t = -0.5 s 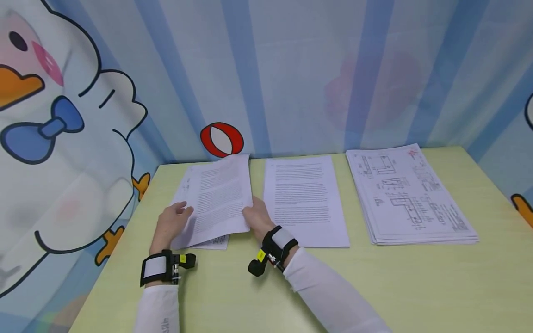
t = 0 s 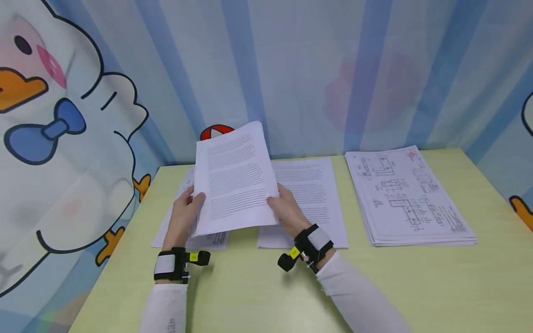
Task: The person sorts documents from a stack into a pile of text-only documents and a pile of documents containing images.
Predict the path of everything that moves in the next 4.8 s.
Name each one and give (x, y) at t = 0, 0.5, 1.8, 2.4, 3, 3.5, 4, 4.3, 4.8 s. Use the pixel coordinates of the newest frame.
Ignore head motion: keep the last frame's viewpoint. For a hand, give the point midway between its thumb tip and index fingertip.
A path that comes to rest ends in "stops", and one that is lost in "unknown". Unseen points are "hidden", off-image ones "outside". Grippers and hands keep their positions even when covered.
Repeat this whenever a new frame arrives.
stapled text-only document: (234, 179) (278, 171) (301, 200) stops
technical drawing document: (185, 190) (185, 190) (185, 190) (185, 190) (185, 190) (185, 190) (213, 203) (214, 206) (219, 205)
left hand: (202, 188) (245, 183) (266, 205) (242, 196) (190, 195) (184, 205) (192, 205) stops
right hand: (268, 188) (314, 183) (329, 213) (322, 191) (266, 196) (235, 206) (231, 203) (247, 199) (238, 207)

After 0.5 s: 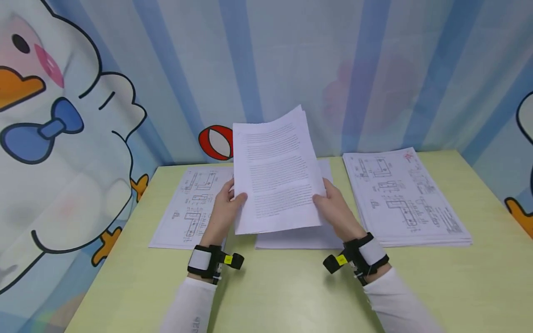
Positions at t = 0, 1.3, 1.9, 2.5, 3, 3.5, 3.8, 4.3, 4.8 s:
stapled text-only document: (276, 172) (299, 201) stops
technical drawing document: (198, 205) (198, 205) (198, 205) (198, 205) (198, 205) (210, 202) (211, 205) (215, 204) (216, 199)
left hand: (243, 183) (264, 206) (240, 196) (187, 195) (182, 205) (189, 206) (189, 207) (192, 208) (196, 202)
right hand: (311, 184) (327, 213) (319, 192) (264, 196) (233, 206) (229, 204) (244, 200) (236, 207) (236, 199)

